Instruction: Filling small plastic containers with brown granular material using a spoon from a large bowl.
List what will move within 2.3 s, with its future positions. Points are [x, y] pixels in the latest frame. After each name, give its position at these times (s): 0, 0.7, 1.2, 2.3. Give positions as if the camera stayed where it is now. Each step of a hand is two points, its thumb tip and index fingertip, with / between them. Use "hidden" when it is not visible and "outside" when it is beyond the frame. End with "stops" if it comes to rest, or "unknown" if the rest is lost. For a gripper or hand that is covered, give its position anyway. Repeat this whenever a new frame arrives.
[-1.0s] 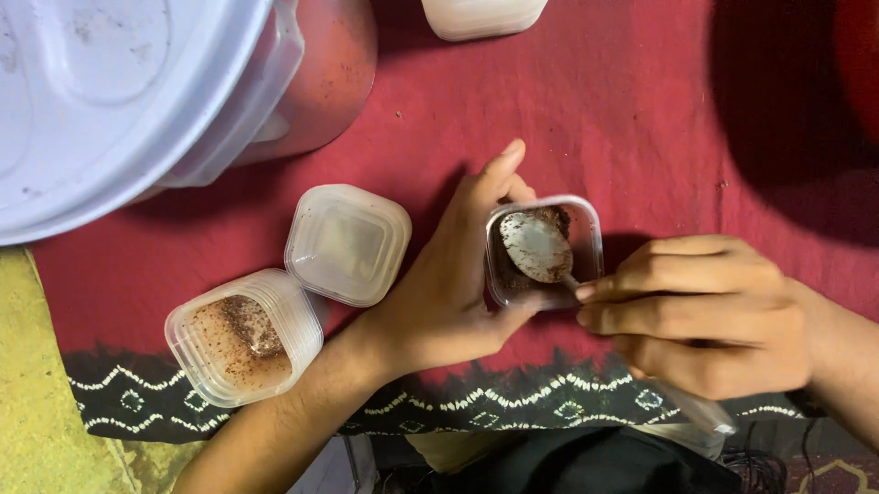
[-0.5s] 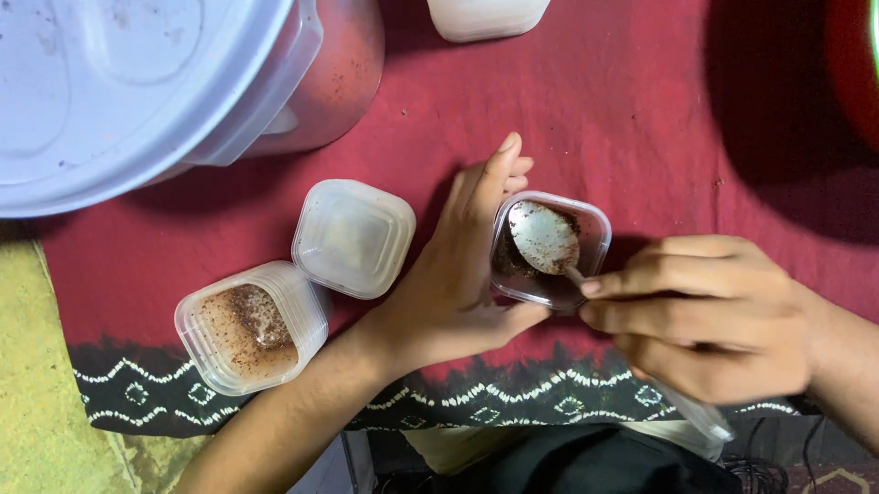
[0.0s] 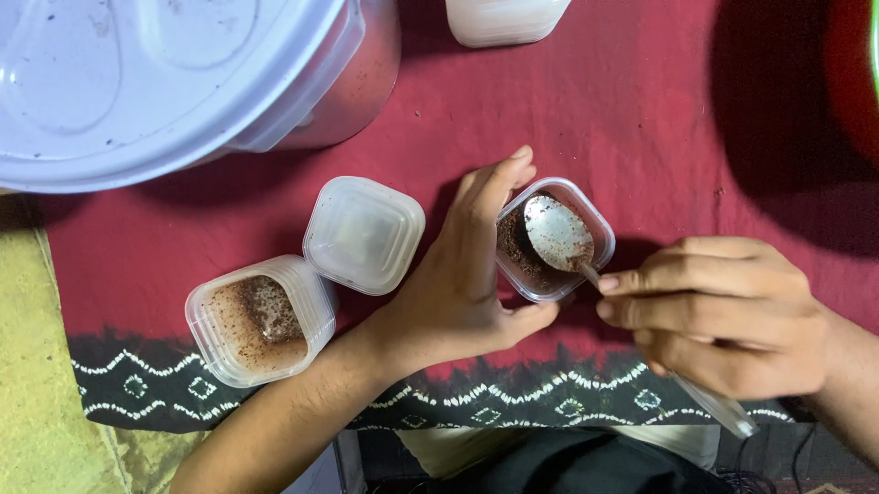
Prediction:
metal spoon: [591, 273] [572, 278] [590, 278] [573, 286]
left hand: [545, 295]/[525, 162] [551, 293]/[535, 152] [569, 291]/[529, 151] [557, 286]/[525, 160]
right hand: [627, 339]/[635, 333] [602, 347]/[620, 349] [617, 341]/[644, 344] [620, 352]/[616, 334]

